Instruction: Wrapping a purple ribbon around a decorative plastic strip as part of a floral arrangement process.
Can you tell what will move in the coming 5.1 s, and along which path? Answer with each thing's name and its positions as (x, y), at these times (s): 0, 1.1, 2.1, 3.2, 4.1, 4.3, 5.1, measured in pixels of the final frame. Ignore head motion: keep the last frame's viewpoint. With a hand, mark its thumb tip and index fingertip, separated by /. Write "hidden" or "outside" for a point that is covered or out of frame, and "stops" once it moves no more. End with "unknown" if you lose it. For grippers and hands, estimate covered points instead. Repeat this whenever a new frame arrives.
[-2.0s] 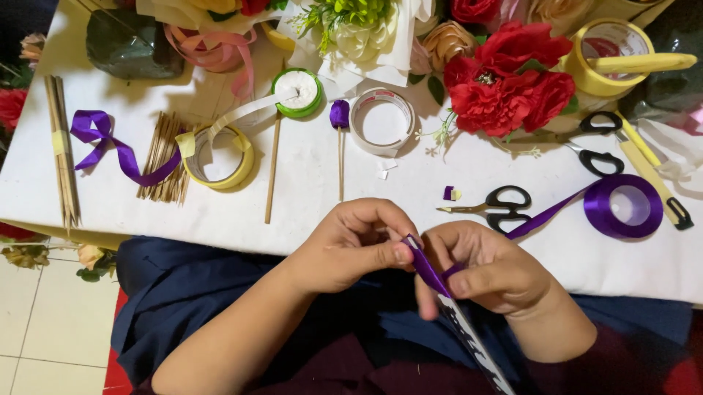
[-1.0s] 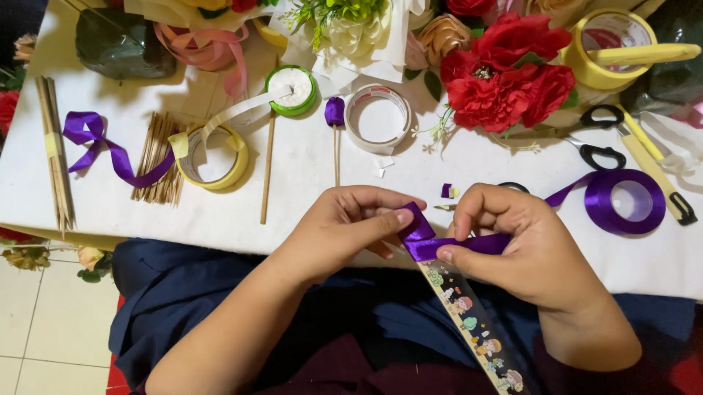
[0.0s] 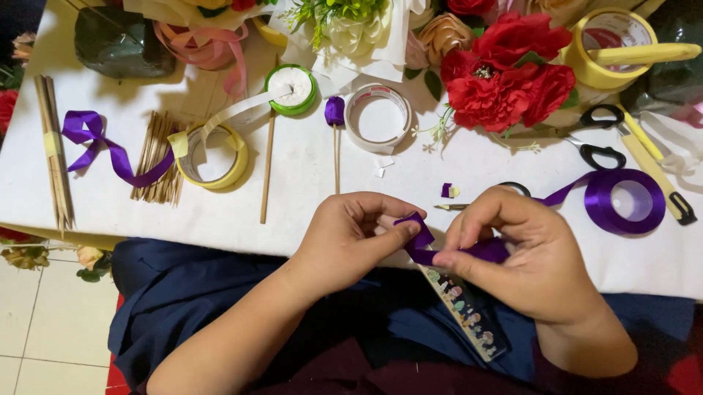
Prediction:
clear plastic ruler with cartoon print: (455, 294) (481, 305) (487, 199) (494, 197) (492, 202) (480, 181) (446, 140)
purple satin ribbon strip: (450, 257) (442, 231) (430, 220) (438, 222) (437, 228) (430, 219) (424, 207)
left hand: (417, 228)/(423, 217) (402, 214)/(415, 201) (378, 184)/(381, 171) (379, 189)/(390, 169) (378, 194)/(401, 207) (374, 188)/(396, 198) (353, 179)/(383, 175)
right hand: (435, 258)/(468, 247) (442, 232)/(443, 232) (442, 198)/(420, 218) (457, 204)/(438, 216) (457, 214)/(436, 225) (426, 237)/(432, 212) (439, 218)/(432, 201)

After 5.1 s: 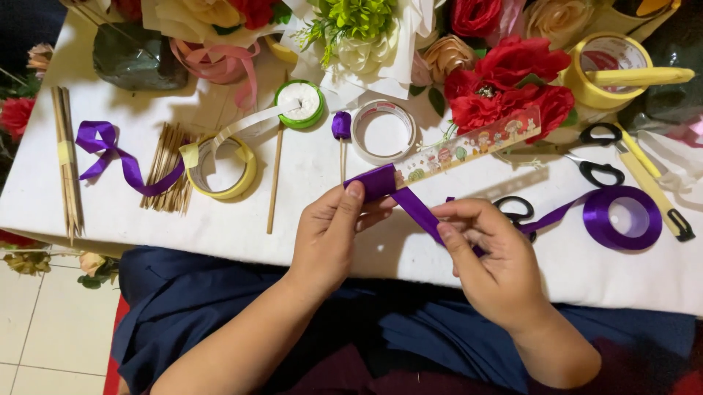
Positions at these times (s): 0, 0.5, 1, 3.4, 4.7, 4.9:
clear plastic ruler with cartoon print: (448, 154) (435, 149) (434, 151) (452, 170) (421, 157) (366, 119)
purple satin ribbon strip: (426, 217) (426, 215) (430, 207) (463, 219) (439, 234) (428, 209)
left hand: (358, 189)/(387, 186) (339, 182)/(367, 182) (339, 180)/(364, 182) (356, 182)/(380, 184) (332, 208)/(354, 186) (270, 195)/(290, 165)
right hand: (441, 229)/(434, 212) (513, 206)/(513, 196) (513, 241)/(507, 196) (292, 390)/(292, 393) (471, 257)/(450, 248) (489, 254)/(498, 233)

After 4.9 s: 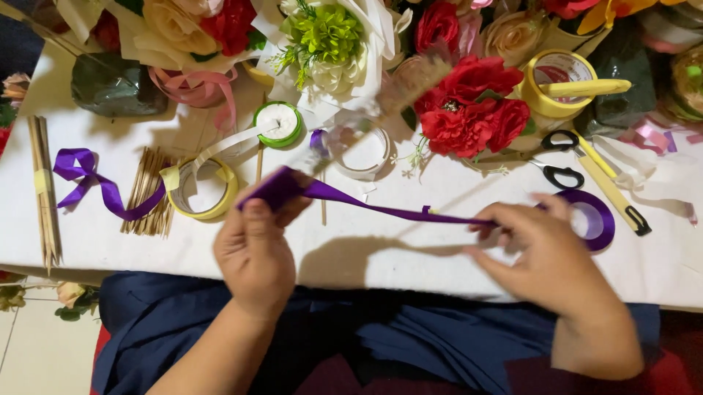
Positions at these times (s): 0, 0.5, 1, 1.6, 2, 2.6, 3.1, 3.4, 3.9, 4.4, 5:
clear plastic ruler with cartoon print: (343, 132) (277, 103) (130, 85) (199, 83) (386, 158) (410, 193) (419, 212) (399, 199) (407, 236) (440, 245) (445, 244)
purple satin ribbon strip: (406, 214) (395, 197) (350, 183) (376, 193) (386, 208) (415, 247) (441, 254) (457, 240) (409, 290) (496, 271) (500, 269)
roll of purple satin ribbon: (583, 218) (593, 210) (596, 198) (604, 193) stops
purple ribbon rosebud on a wooden stick: (321, 167) (321, 167) (321, 167) (321, 167) (321, 167) (321, 167) (321, 167) (321, 167) (321, 167) (317, 152) (296, 180)
left hand: (254, 207)/(273, 178) (191, 202)/(218, 183) (78, 212)/(99, 163) (130, 197)/(157, 168) (284, 214)/(308, 192) (345, 222)/(369, 209) (352, 222)/(375, 230) (331, 214)/(357, 211) (350, 218)/(366, 232) (359, 225)/(369, 244) (360, 217)/(370, 239)
right hand: (468, 254)/(475, 233) (569, 243)/(587, 167) (567, 228)/(571, 168) (602, 222)/(605, 188) (379, 275)/(412, 220) (422, 245)/(403, 230) (438, 255)/(444, 253) (508, 251)/(488, 225) (428, 208)/(413, 190) (326, 181)/(337, 179) (288, 166)/(291, 155)

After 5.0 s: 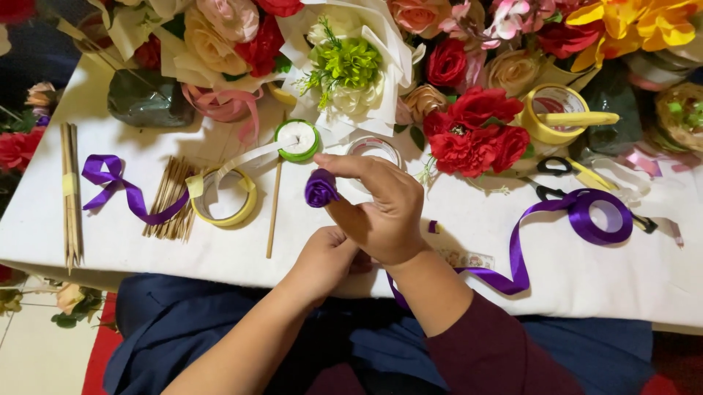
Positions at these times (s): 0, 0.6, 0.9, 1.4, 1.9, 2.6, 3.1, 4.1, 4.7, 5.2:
clear plastic ruler with cartoon print: (448, 258) (452, 259) (471, 254) (399, 201) (415, 261) (421, 299) (430, 342) (454, 245) (455, 230) (440, 218)
purple satin ribbon strip: (500, 282) (499, 281) (497, 283) (411, 265) (439, 273) (447, 280) (439, 277) (404, 282) (404, 281) (399, 266)
purple ribbon rosebud on a wooden stick: (324, 191) (325, 161) (326, 187) stops
left hand: (368, 230)/(376, 251) (371, 231)/(381, 247) (362, 227)/(377, 239) (329, 206)/(350, 211) (362, 243)/(368, 268) (367, 259)/(379, 282) (377, 281)/(395, 299) (342, 228)/(370, 239) (342, 222)/(375, 220) (336, 225)/(366, 221)
right hand: (315, 178)/(318, 169) (326, 169)/(323, 168) (347, 192)/(347, 176) (406, 266)/(395, 250) (440, 269)/(457, 275) (487, 269)/(501, 276) (468, 243)/(471, 249) (408, 292)/(396, 330) (410, 294)/(401, 335) (405, 271)/(397, 246)

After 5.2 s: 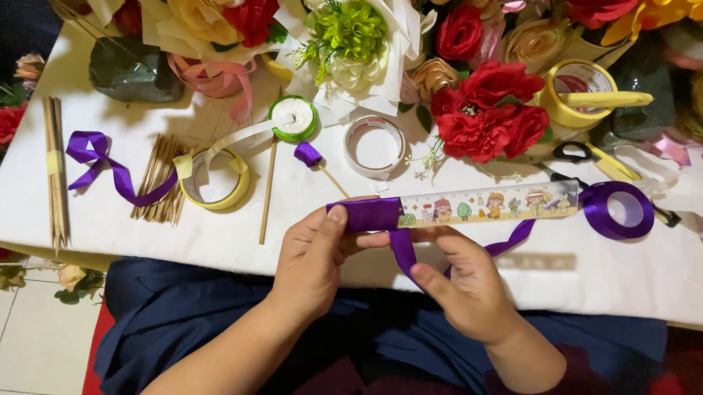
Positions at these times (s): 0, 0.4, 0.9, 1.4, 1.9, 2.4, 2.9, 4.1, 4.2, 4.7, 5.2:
clear plastic ruler with cartoon print: (454, 207) (452, 211) (451, 213) (452, 215) (454, 216) (451, 221) (390, 177) (432, 300) (436, 306) (422, 293) (445, 318)
purple satin ribbon strip: (406, 258) (421, 261) (428, 261) (416, 261) (414, 260) (413, 261) (428, 247) (464, 268) (460, 266) (438, 303) (448, 278)
left hand: (340, 212)/(373, 208) (348, 217)/(381, 211) (342, 218)/(375, 213) (344, 219)/(376, 211) (345, 218)/(376, 214) (344, 217)/(373, 216) (308, 198)/(333, 185) (377, 244)/(392, 266) (383, 247)/(399, 266) (388, 246)/(398, 267) (396, 255)/(409, 276)
right hand: (413, 263)/(405, 235) (416, 261)/(406, 269) (426, 257)/(417, 262) (409, 265)/(413, 279) (405, 265)/(403, 265) (407, 268)/(407, 270) (417, 251)/(429, 221) (491, 229)/(536, 247) (476, 232)/(488, 218) (415, 315)/(433, 313) (434, 277)/(446, 283)

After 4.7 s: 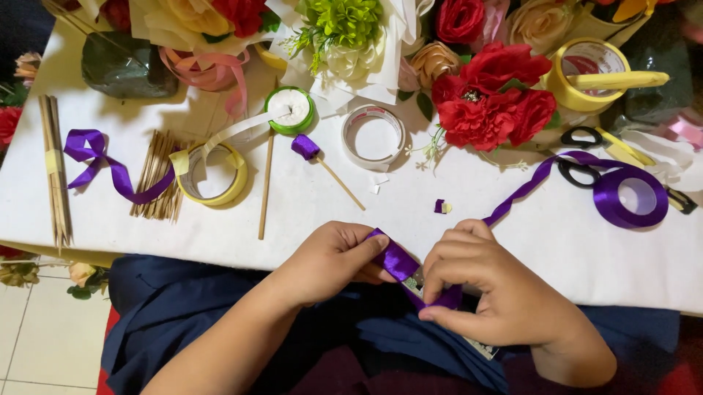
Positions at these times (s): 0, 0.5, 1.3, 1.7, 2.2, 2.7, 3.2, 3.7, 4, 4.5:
clear plastic ruler with cartoon print: (423, 287) (446, 313) (458, 328) (462, 306) (426, 259) (428, 270) (428, 270) (425, 273) (428, 274) (433, 280)
purple satin ribbon strip: (439, 298) (449, 273) (442, 290) (437, 283) (446, 254) stops
left hand: (388, 240)/(399, 261) (396, 250)/(410, 270) (393, 257)/(416, 272) (391, 246)/(417, 223) (411, 253)/(409, 232) (401, 239)/(398, 245) (404, 242)/(401, 242) (401, 244)/(397, 245) (404, 245)/(399, 246) (407, 249)/(409, 246)
right hand: (415, 311)/(433, 309) (435, 272)/(447, 277) (436, 282)/(444, 289) (436, 275)/(442, 279) (426, 250)/(433, 251) (428, 256)/(442, 252) (427, 259)/(441, 254) (437, 266)/(456, 262) (435, 261)/(459, 261) (437, 262)/(445, 264)

